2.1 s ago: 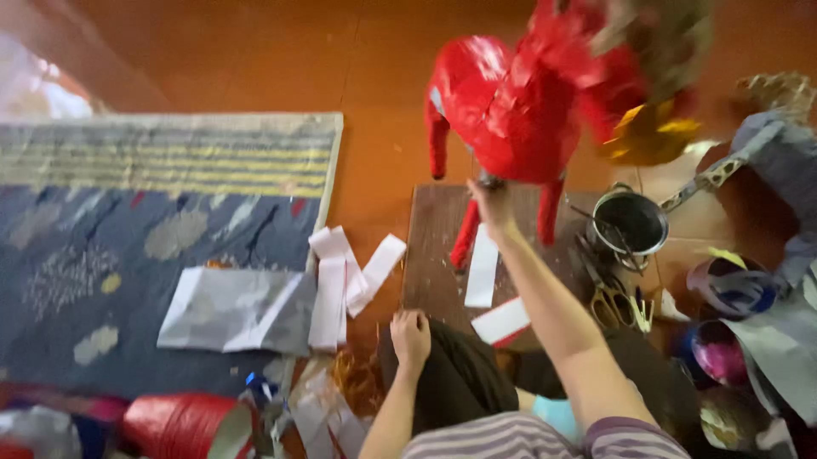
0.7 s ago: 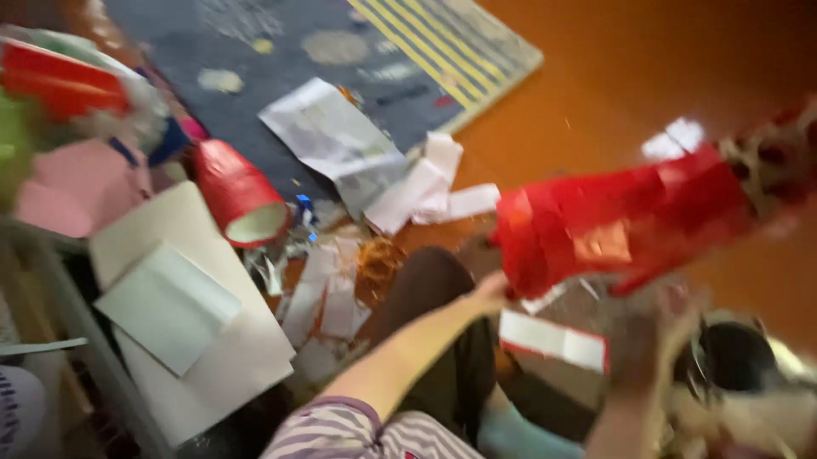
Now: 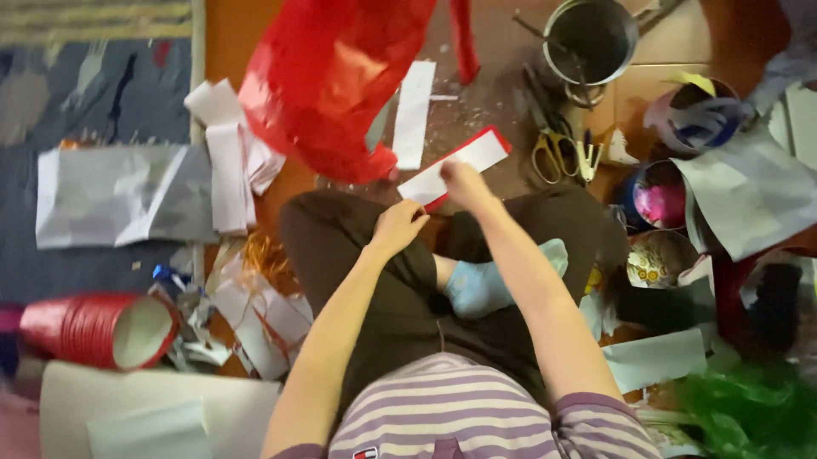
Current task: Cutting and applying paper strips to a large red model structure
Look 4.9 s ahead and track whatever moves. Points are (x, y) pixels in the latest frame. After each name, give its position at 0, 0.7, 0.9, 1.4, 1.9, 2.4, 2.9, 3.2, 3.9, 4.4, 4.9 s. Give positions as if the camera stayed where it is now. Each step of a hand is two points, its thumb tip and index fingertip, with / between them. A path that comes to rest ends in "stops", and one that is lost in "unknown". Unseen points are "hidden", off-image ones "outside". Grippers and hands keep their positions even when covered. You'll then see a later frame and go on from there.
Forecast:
short red and white paper strip: (414, 115) (414, 115) (412, 133) (412, 122) (425, 165) (423, 177) (418, 175) (418, 175) (432, 172) (428, 178) (436, 163)
thin dark glue brush: (543, 36) (543, 36) (543, 36) (543, 36) (543, 36) (551, 66) (560, 96) (536, 94) (470, 130) (425, 154) (446, 222)
left hand: (427, 217)/(424, 216) (442, 220)/(442, 220) (444, 222)/(446, 218) (452, 221)/(454, 218) (431, 192)/(431, 193) (432, 206)/(420, 192) (427, 206)/(419, 193) (433, 202)/(424, 189) (431, 191)/(430, 187) (423, 175)/(423, 176) (429, 183)/(426, 181)
right hand: (444, 176)/(441, 174) (413, 181)/(416, 169) (398, 173)/(400, 162) (398, 163)/(404, 161) (433, 208)/(438, 193) (542, 41)/(541, 33) (565, 145)/(571, 122) (539, 132)/(539, 124) (511, 177)/(507, 173) (431, 179)/(425, 166) (465, 250)/(454, 241)

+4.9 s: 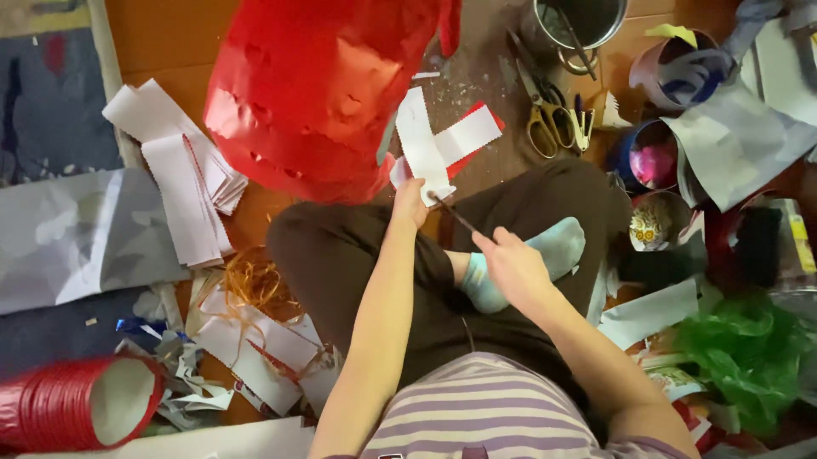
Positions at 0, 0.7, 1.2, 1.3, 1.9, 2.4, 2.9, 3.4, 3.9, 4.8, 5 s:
large red paper horse model: (325, 83) (325, 83) (325, 83) (325, 83) (325, 83) (325, 83) (355, 68) (337, 85) stops
short red and white paper strip: (421, 144) (423, 151) (426, 150) (427, 149) (427, 153) (430, 145) (460, 235) (464, 256) (535, 273) (371, 17) outside
thin dark glue brush: (454, 214) (461, 161) (416, 122) (437, 134) (453, 145) (540, 50) stops
left hand: (427, 172)/(421, 169) (427, 175)/(422, 173) (436, 170)/(423, 158) (439, 173)/(418, 151) (434, 177)/(430, 171) (442, 189)/(447, 175) (458, 259)/(463, 250) (464, 264)/(460, 256) (554, 365)/(549, 347) outside outside
right hand: (492, 248)/(478, 239) (491, 201)/(483, 189) (443, 157)/(434, 153) (459, 160)/(452, 144) (475, 162)/(461, 147) (518, 90)/(516, 85) (380, 202)/(379, 199) (473, 242)/(451, 205) (497, 245)/(486, 225) outside outside

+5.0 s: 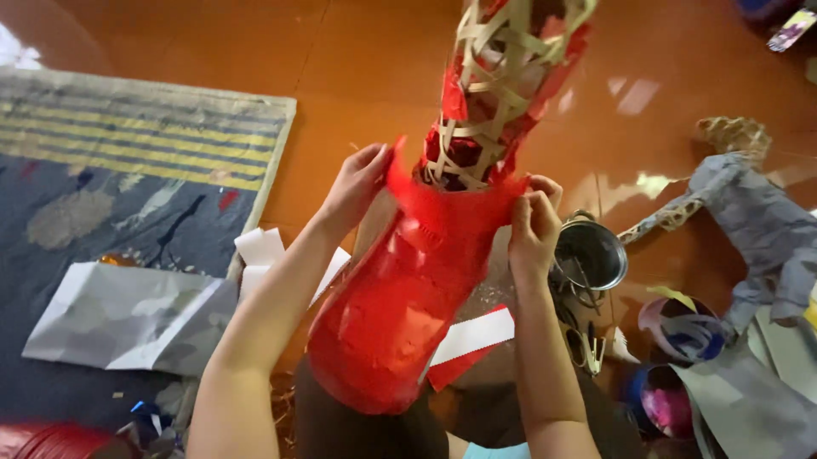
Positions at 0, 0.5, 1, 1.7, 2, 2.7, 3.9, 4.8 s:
large red paper horse model: (415, 268) (415, 268) (415, 268) (420, 259) (438, 259) (425, 306) stops
short red and white paper strip: (453, 208) (460, 216) (457, 219) (445, 222) (450, 213) hidden hidden hidden
left hand: (390, 146)/(399, 155) (416, 161)/(420, 172) (423, 156)/(425, 157) (416, 151)/(434, 160) (406, 154)/(417, 166) (259, 398)/(256, 390) (256, 391)/(243, 372) (254, 381)/(241, 375)
right hand: (521, 194)/(516, 212) (517, 207)/(511, 229) (512, 213)/(506, 229) (500, 228)/(509, 192) (503, 234)/(512, 201) (500, 375)/(503, 374) (504, 367)/(505, 347) (505, 377)/(501, 364)

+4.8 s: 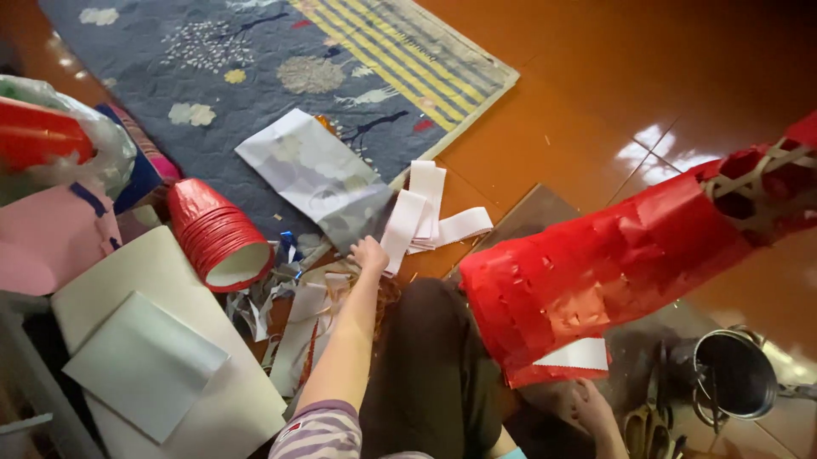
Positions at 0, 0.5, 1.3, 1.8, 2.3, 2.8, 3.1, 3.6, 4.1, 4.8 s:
folded bundle of red and white paper strips: (401, 231) (401, 227) (381, 214) (414, 334) (409, 354) (416, 356) (415, 361) (407, 357) (412, 349) (419, 349)
left hand: (378, 253)/(371, 243) (400, 251)/(379, 246) (383, 221)/(376, 217) (419, 363)/(411, 340) (265, 308)/(262, 309) (278, 333)/(273, 325) (381, 375)/(366, 386) (396, 349)/(430, 342) (420, 342)/(436, 339) (427, 350)/(427, 346)
right hand: (573, 390)/(573, 379) (566, 385)/(568, 375) (568, 383)/(565, 377) (443, 364)/(429, 355) (452, 378)/(451, 362) (456, 376)/(457, 360) (454, 379)/(456, 362) (437, 384)/(437, 371) (437, 397)/(437, 396) (439, 410)/(432, 401)

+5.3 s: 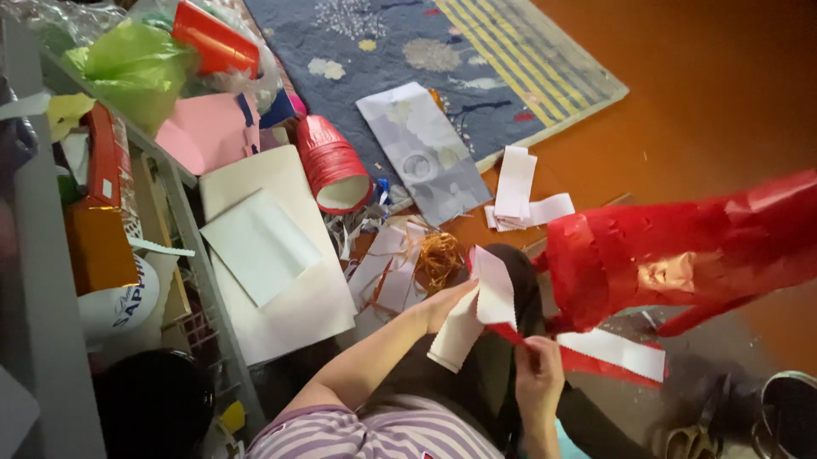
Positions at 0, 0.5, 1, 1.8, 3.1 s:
folded bundle of red and white paper strips: (470, 312) (471, 307) (475, 296) (489, 305) (478, 299)
left hand: (478, 279)/(473, 284) (476, 290)/(480, 295) (478, 293)/(478, 291) (485, 281)/(493, 290) (473, 264)/(465, 271)
right hand: (519, 347)/(523, 346) (543, 348)/(546, 342) (478, 351)/(482, 358) (516, 352)/(522, 360) (486, 355)/(496, 352)

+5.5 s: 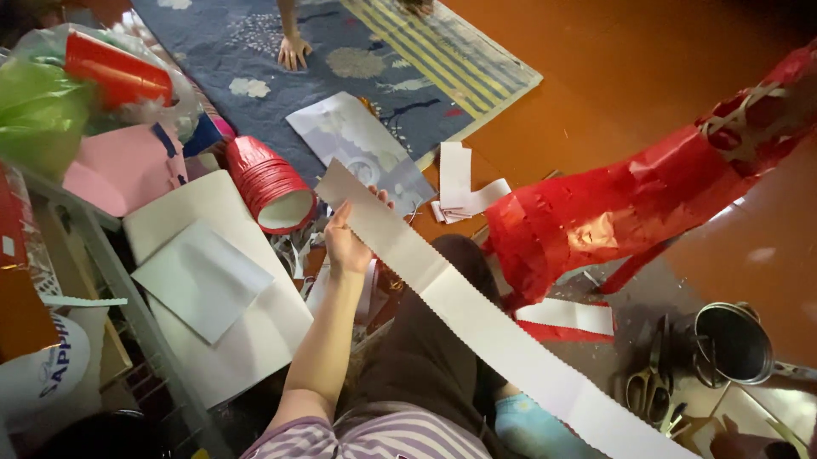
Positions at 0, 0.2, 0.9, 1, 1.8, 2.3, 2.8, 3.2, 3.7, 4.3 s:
folded bundle of red and white paper strips: (447, 293) (448, 308) (555, 349) (556, 350) (545, 358) (581, 373) (600, 368) (590, 327) (595, 331) (568, 348)
left hand: (353, 196)/(364, 185) (381, 199)/(411, 188) (555, 315)/(571, 323) (572, 324)/(578, 328) (584, 347)/(593, 353) (535, 405)/(558, 412) (541, 403)/(555, 405) (565, 350)/(585, 381) (582, 285)/(617, 324) (581, 319)/(596, 345)

